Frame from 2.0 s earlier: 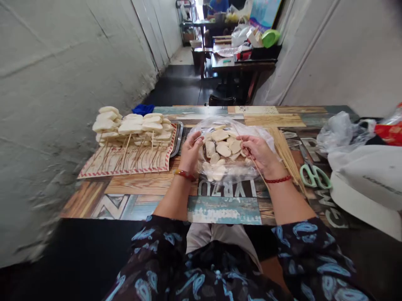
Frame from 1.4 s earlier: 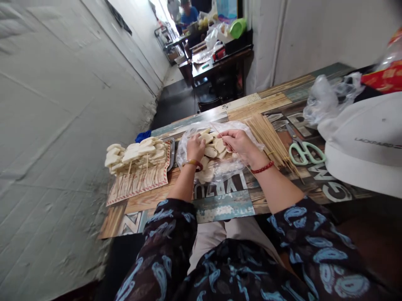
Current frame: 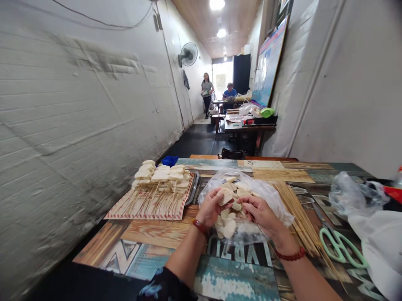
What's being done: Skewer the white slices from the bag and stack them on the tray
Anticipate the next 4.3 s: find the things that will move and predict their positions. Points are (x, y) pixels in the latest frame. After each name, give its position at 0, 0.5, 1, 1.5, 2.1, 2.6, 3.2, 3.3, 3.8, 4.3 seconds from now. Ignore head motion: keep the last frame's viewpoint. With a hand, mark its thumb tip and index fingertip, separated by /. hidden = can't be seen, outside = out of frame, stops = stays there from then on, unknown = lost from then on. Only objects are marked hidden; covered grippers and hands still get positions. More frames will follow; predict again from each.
bamboo skewer: (256, 219) (247, 221) (248, 222) (245, 228) (245, 227) (245, 230) (246, 227) (247, 224) (246, 230) (246, 230)
left hand: (226, 194)/(225, 191) (223, 190)/(227, 192) (223, 191)/(225, 194) (223, 190)/(224, 192) (222, 190)/(223, 189) (222, 189)/(224, 189) (221, 187)/(222, 188) stops
right hand: (240, 204)/(236, 203) (236, 207)/(235, 212) (237, 207)/(236, 209) (234, 208)/(237, 214) (235, 210)/(233, 210) (234, 209)/(234, 214) (233, 210)/(233, 212) (236, 208)/(235, 211) (234, 215)/(229, 214) (234, 216)/(229, 215)

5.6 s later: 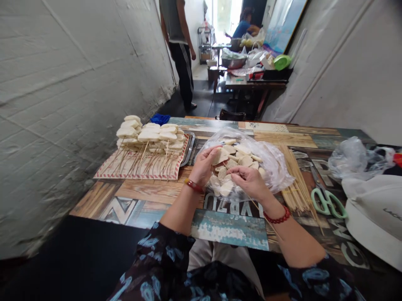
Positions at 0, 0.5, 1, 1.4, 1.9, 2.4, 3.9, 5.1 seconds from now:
left hand: (221, 151)/(222, 149) (226, 157)/(224, 150) (226, 157)/(227, 153) (221, 152)/(224, 150) (226, 155)/(229, 154) (222, 153)/(224, 149) (219, 150)/(226, 150) (220, 150)/(229, 153)

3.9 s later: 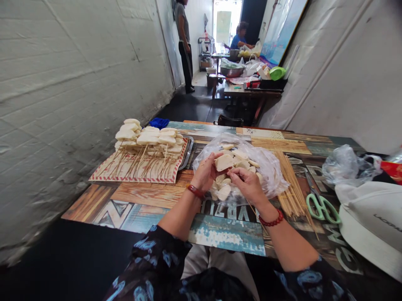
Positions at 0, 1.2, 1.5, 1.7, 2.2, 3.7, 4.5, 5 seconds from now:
bamboo skewer: (242, 191) (242, 192) (241, 191) (240, 192) (239, 191) (256, 177) (247, 183) (241, 185)
broad white slice: (224, 162) (227, 164) (226, 166) (220, 161) (225, 162) (246, 149) (231, 161) (223, 168)
oval white slice: hidden hidden hidden hidden hidden (231, 172) (212, 152) (212, 154)
left hand: (218, 154)/(225, 154) (219, 154)/(228, 157) (224, 159)/(228, 159) (220, 156)/(221, 157) (224, 157)/(224, 160) (228, 175)/(232, 168) (213, 150)/(214, 151) (212, 152)/(213, 153)
right hand: (230, 174)/(227, 178) (230, 173)/(229, 178) (228, 175)/(226, 178) (226, 176)/(225, 180) (228, 175)/(227, 180) (248, 162)/(244, 166) (237, 174)/(234, 176) (231, 179)/(229, 183)

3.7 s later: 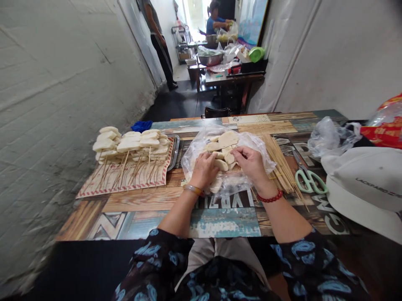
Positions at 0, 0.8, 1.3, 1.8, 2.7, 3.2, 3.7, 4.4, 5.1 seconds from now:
bamboo skewer: (242, 166) (234, 172) (229, 176) (228, 176) (228, 175) (228, 175) (225, 174) stops
broad white slice: (229, 139) (216, 154) (210, 162) stops
oval white slice: (220, 165) (196, 148) (197, 150) (197, 150) (198, 150) (203, 151) stops
left hand: (217, 167)/(221, 160) (196, 146)/(198, 146) (195, 148)/(198, 149) (196, 148)/(198, 148) (200, 150)/(200, 147) (203, 151)/(203, 149) (199, 148)/(201, 147) (198, 151)/(205, 149) (201, 152)/(208, 150)
right hand: (232, 152)/(230, 156) (223, 165)/(222, 168) (218, 172)/(218, 176) stops

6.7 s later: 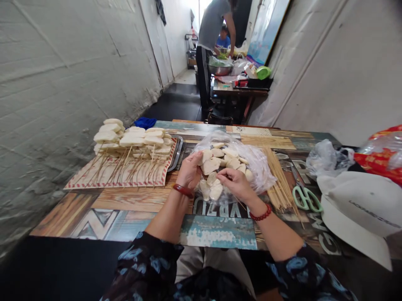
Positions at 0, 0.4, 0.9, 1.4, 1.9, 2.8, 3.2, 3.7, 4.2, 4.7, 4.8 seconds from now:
bamboo skewer: (227, 183) (227, 182) (239, 174) (248, 167) (251, 166) (250, 168) (248, 167) (233, 176) (226, 183) stops
broad white slice: (212, 166) (212, 166) (226, 155) (237, 149) (241, 148) (240, 149) (239, 149) (220, 163) (214, 169) stops
oval white slice: (205, 156) (207, 155) (220, 145) (233, 140) (238, 138) (236, 138) (235, 138) (213, 153) (207, 160) stops
small white slice: hidden hidden hidden (223, 163) (223, 163) (224, 160) (220, 159) (199, 148) stops
left hand: (205, 152)/(207, 153) (208, 152)/(210, 154) (203, 148)/(207, 148) (203, 150)/(202, 151) (198, 167)/(201, 166) (223, 164)/(223, 165) (222, 159)/(218, 159) (198, 149)/(196, 148) stops
right hand: (217, 177)/(216, 180) (218, 175)/(216, 179) (231, 166)/(229, 169) (241, 160)/(239, 163) (244, 158)/(242, 162) (243, 158)/(240, 161) (242, 159)/(238, 161) (227, 173)/(225, 176) (220, 179)/(220, 181) stops

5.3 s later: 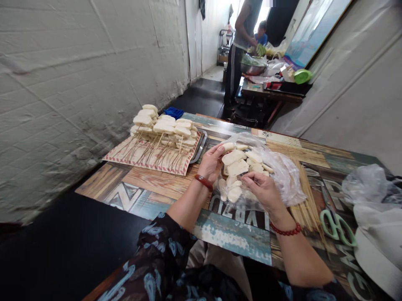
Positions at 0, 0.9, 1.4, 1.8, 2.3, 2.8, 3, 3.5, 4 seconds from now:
broad white slice: (237, 168) (236, 168) (236, 168) (237, 168) (238, 168) (231, 163) (230, 164) (233, 165) (237, 163)
left hand: (228, 147)/(226, 144) (232, 150)/(230, 148) (232, 151)/(231, 150) (233, 151)/(232, 151) (231, 148)/(232, 148) (230, 147)/(231, 148) (229, 146)/(230, 147) (233, 148)/(232, 149) (221, 140)/(236, 145)

